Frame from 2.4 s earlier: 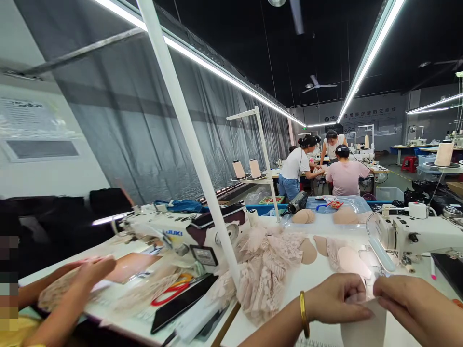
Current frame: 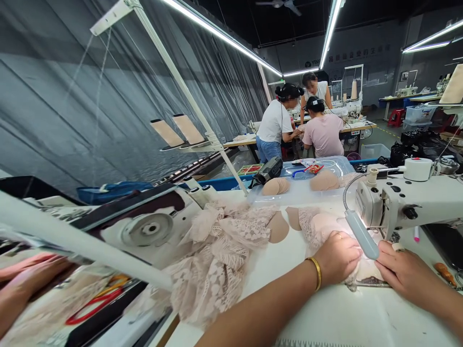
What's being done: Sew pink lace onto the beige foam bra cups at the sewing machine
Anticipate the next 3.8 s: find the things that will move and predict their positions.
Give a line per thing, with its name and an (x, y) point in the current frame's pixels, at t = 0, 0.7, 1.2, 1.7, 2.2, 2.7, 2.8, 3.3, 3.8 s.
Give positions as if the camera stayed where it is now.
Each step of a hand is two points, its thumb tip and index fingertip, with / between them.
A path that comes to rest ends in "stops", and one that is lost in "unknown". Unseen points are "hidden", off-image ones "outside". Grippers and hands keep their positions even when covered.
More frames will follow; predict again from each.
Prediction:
pink lace piece: (360, 267) (354, 256) (324, 298) outside outside outside (357, 346) (364, 309) (362, 294)
beige foam bra cup: (363, 263) (356, 251) (339, 308) outside outside outside outside (364, 280) (365, 274)
left hand: (358, 260)/(356, 261) (348, 253)/(351, 248) outside (329, 325)/(341, 303) (339, 337)/(348, 308) (355, 335)/(361, 309) (354, 337)/(361, 307) (343, 296)/(352, 307) (346, 289)/(355, 296)
right hand: (379, 262)/(376, 271) (377, 264)/(372, 267) (353, 290)/(351, 257) unknown

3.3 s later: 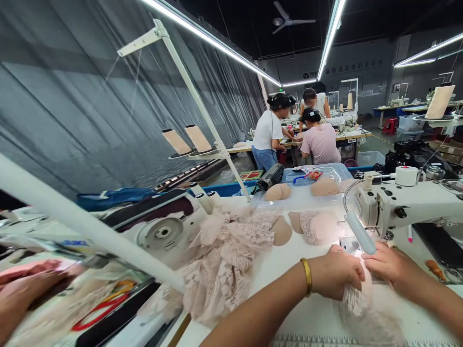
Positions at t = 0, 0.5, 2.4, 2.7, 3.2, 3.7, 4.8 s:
pink lace piece: (363, 304) (361, 290) (364, 272) (369, 272) (371, 267) (367, 266) (366, 263)
beige foam bra cup: (363, 277) (364, 272) (355, 246) (356, 244) (350, 239) (354, 243) (359, 251)
left hand: (344, 293)/(352, 302) (347, 286)/(355, 292) (342, 258)/(349, 265) (353, 257)/(354, 264) (357, 262)/(360, 266) (363, 288)/(366, 271) (349, 258)/(350, 264)
right hand: (373, 266)/(365, 276) (378, 262)/(372, 272) (385, 272)/(377, 275) (386, 264)/(382, 270) (386, 252)/(379, 250) (373, 281)/(360, 259) (381, 257)/(367, 253)

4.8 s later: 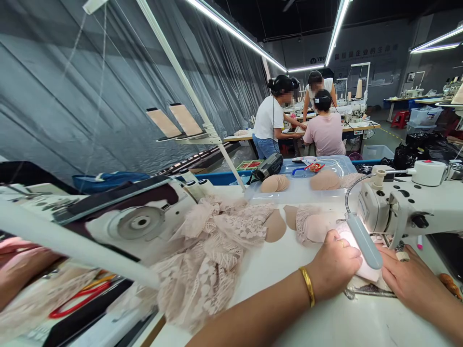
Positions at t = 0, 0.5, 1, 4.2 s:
left hand: (348, 263)/(349, 271) (347, 263)/(350, 267) (350, 262)/(351, 269) (230, 244)/(236, 232)
right hand: (385, 265)/(368, 258) (387, 262)/(380, 257) (387, 263)/(380, 260) unknown

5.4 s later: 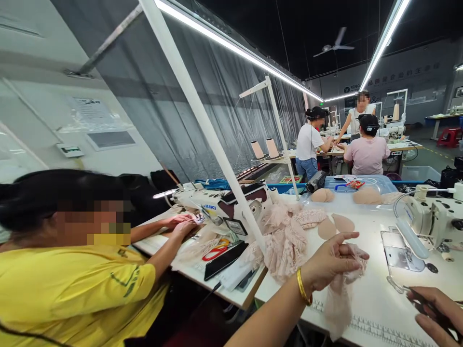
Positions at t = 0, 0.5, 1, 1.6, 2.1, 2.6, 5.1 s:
pink lace piece: (346, 280) (357, 301) (376, 286) (386, 302) (377, 301) (378, 292) (378, 272)
pink lace piece: hidden hidden (330, 267) (319, 254) stops
dark metal scissors: hidden (378, 287) (431, 299) outside outside outside hidden
left hand: (361, 267)/(357, 237) (386, 305)/(378, 250) (335, 241)/(339, 230) (380, 276)/(369, 286) (375, 262)/(366, 270) (357, 229)/(353, 222) (369, 281)/(364, 277)

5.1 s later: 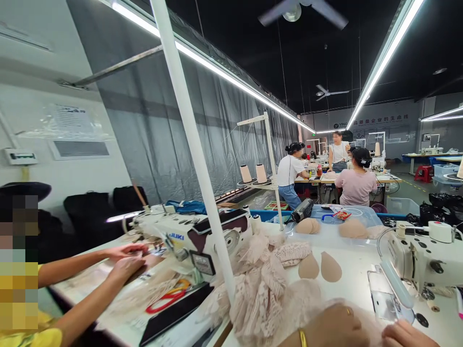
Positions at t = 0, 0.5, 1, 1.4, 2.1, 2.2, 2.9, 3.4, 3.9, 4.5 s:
pink lace piece: (370, 330) (387, 327) outside (373, 335) (359, 314) (359, 313) (361, 314) (380, 324) (380, 324) (384, 324)
beige foam bra cup: (373, 337) (382, 343) outside (394, 343) (397, 328) (396, 327) (400, 331) (402, 331) (401, 329) (398, 323)
left hand: (361, 344)/(355, 338) (382, 326)/(371, 320) (388, 340)/(378, 336) (397, 343)/(385, 338) (389, 331)/(386, 337) (391, 331)/(388, 336) (396, 332)/(388, 335) (397, 318)/(396, 322) (397, 317)/(393, 320) (387, 310)/(390, 314)

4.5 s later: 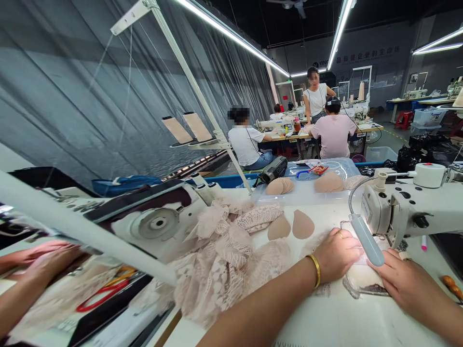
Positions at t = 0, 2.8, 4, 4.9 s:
pink lace piece: (351, 270) outside outside (385, 317)
beige foam bra cup: (364, 267) outside (388, 346) (379, 288)
left hand: (355, 257)/(357, 259) outside/(370, 322) outside (369, 307)/(377, 314)
right hand: (384, 272)/(373, 278) (414, 331)/(388, 288) (397, 317)/(390, 309) (387, 269)/(379, 280)

